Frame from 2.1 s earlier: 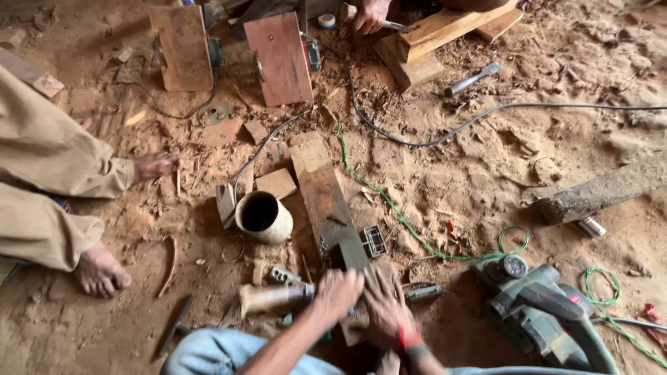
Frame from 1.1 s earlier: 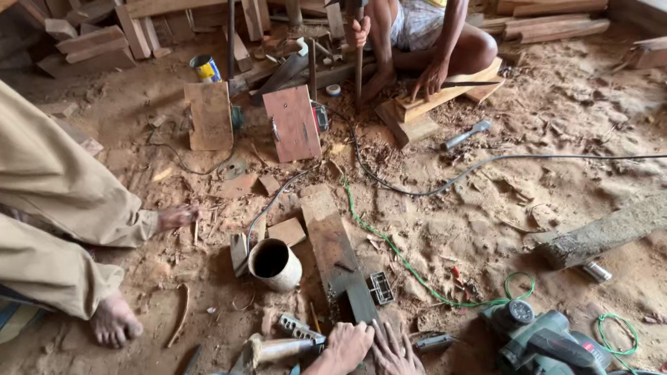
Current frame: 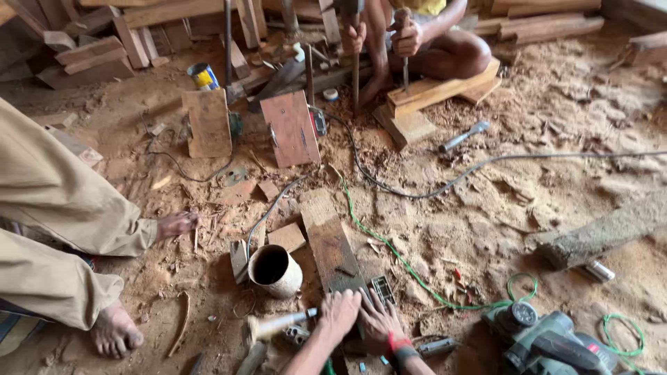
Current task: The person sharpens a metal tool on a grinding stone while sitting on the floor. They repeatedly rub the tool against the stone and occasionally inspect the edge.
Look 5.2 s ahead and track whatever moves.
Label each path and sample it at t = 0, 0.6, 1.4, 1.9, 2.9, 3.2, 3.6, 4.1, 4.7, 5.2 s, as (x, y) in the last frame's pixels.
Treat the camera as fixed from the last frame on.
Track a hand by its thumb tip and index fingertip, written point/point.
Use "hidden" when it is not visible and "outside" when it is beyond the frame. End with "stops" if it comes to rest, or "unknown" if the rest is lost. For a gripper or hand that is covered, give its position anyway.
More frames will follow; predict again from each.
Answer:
metal chisel with wooden handle: (304, 316) (306, 324) (303, 296) (314, 334) (359, 335) (356, 332) (346, 340) (333, 337) (326, 346) (314, 355)
left hand: (353, 301)/(353, 301) (360, 303)/(355, 309) (345, 290)/(345, 283) (332, 288)/(340, 287) (353, 328)/(372, 309) (362, 325)/(376, 308) (351, 329)/(368, 308) (339, 329)/(348, 308) (336, 331)/(351, 314) (336, 330)/(352, 314)
right hand: (355, 342)/(356, 305) (356, 359)/(363, 307) (349, 328)/(351, 286) (353, 295)/(358, 256) (391, 304)/(391, 295) (395, 302)/(394, 296) (400, 305)/(399, 296) (362, 352)/(379, 315) (363, 346)/(364, 313) (370, 342)/(364, 316)

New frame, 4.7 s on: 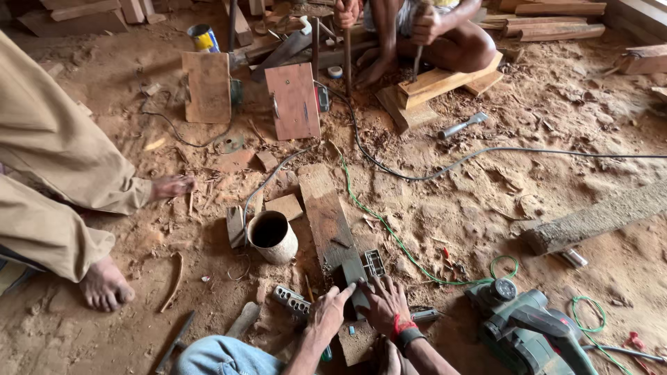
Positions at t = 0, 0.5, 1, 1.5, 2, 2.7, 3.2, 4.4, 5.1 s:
metal chisel with wooden handle: (325, 310) (313, 318) (318, 331) (306, 321) (315, 303) hidden hidden (307, 291) (311, 320)
left hand: (335, 298)/(350, 284) (335, 297)/(350, 283) (343, 316)/(353, 294) (333, 312)/(357, 297) (337, 293)/(354, 277) (339, 311)/(353, 299) (340, 308)/(353, 294) (338, 271)/(354, 258) (335, 310)/(354, 291)
right hand: (360, 310)/(363, 282) (367, 308)/(363, 285) (362, 333)/(362, 295) (359, 335)/(368, 293) (370, 307)/(366, 288) (361, 310)/(358, 283) (361, 308)/(355, 286) (365, 293)/(364, 266) (362, 325)/(361, 282)

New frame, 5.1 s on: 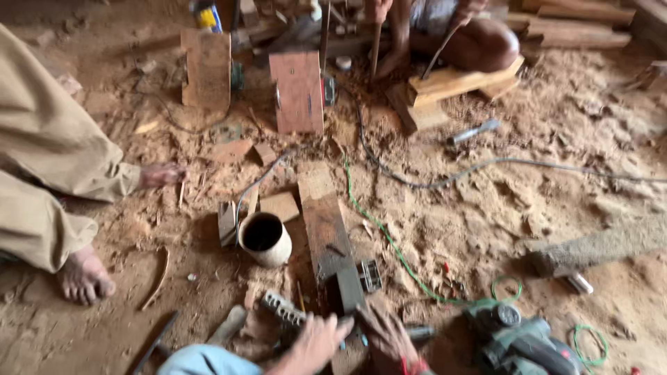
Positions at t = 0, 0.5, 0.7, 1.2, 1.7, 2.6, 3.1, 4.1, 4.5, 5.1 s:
metal chisel with wooden handle: (302, 342) (304, 320) (305, 313) (303, 316) (300, 316) hidden hidden (306, 314) stops
left hand: (329, 331)/(350, 311) (338, 341)/(348, 318) (329, 309)/(347, 285) (331, 307)/(345, 284) (330, 306)/(345, 283) (346, 332)/(350, 299) (337, 321)/(350, 296) (336, 308)/(351, 285) (338, 323)/(350, 302) (334, 311)/(350, 288)
right hand: (356, 350)/(358, 305) (364, 338)/(354, 312) (364, 323)/(360, 294) (359, 330)/(360, 290) (360, 327)/(355, 295) (366, 327)/(357, 303) (365, 319)/(358, 296) (362, 330)/(361, 286) (359, 333)/(354, 301) (365, 329)/(361, 299)

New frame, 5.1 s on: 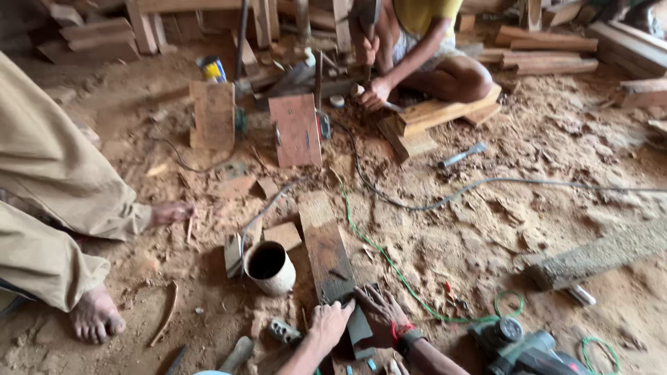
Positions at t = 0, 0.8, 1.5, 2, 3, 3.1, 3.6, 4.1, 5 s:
left hand: (337, 325)/(352, 302) (349, 361)/(350, 336) (337, 310)/(350, 291) (342, 315)/(352, 303) (349, 323)/(361, 307) (351, 342)/(360, 331) (341, 343)/(354, 324) (354, 352)/(359, 335) (346, 331)/(356, 317)
right hand: (368, 341)/(363, 312) (364, 359)/(362, 319) (367, 335)/(360, 304) (369, 331)/(360, 311) (372, 351)/(372, 310) (378, 345)/(368, 323) (370, 332)/(361, 311) (366, 352)/(359, 329) (368, 344)/(360, 323)

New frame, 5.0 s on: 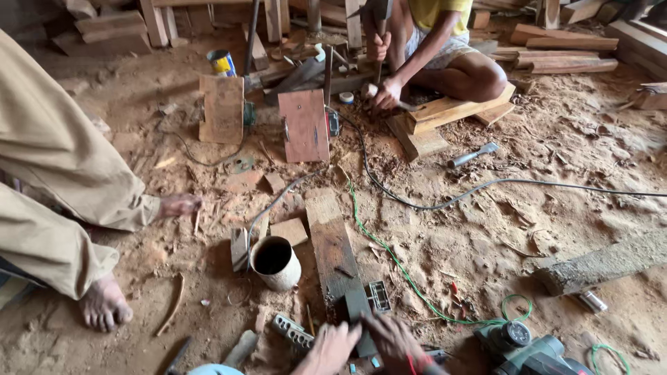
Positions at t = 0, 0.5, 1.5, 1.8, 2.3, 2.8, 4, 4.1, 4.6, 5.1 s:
metal chisel with wooden handle: hidden (316, 346) (315, 367) (308, 333) (312, 329) (308, 339) (312, 374) (315, 359) (309, 344) (309, 352)
left hand: (349, 336)/(360, 323) (340, 340)/(359, 321) (336, 359)/(359, 336) (344, 311)/(355, 293) (340, 321)/(355, 295) (345, 316)/(355, 300) (341, 363)/(358, 343) (342, 353)/(354, 320) (333, 335)/(349, 312) (334, 340)/(352, 315)
right hand: (371, 351)/(363, 329) outside/(371, 319) (377, 362)/(367, 332) (361, 339)/(366, 294) (366, 347)/(368, 301) (375, 340)/(366, 314) (371, 358)/(362, 335) (370, 352)/(364, 322) (370, 340)/(364, 312) (369, 358)/(365, 319)

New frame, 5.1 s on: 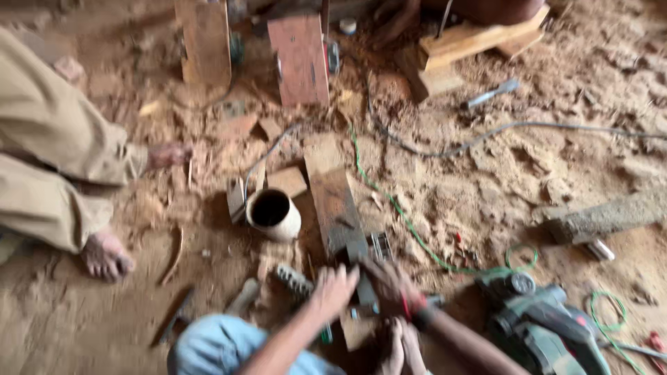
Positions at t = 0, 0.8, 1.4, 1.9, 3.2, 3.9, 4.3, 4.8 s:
metal chisel with wooden handle: (313, 298) (317, 258) (349, 338) (374, 340) (317, 309) (309, 278) (311, 285) (310, 276)
left hand: (337, 287)/(356, 265) (328, 255)/(343, 232) (375, 290)/(388, 268) (388, 299)/(395, 289) (352, 280)/(364, 269) (342, 264)/(355, 251) (339, 269)/(355, 249) (351, 257)/(358, 244)
right hand: (371, 304)/(369, 268) (358, 267)/(374, 219) (396, 271)/(381, 266) (399, 268)/(384, 260) (370, 298)/(370, 278) (364, 282)/(366, 255) (363, 289)/(364, 250) (368, 285)/(370, 246)

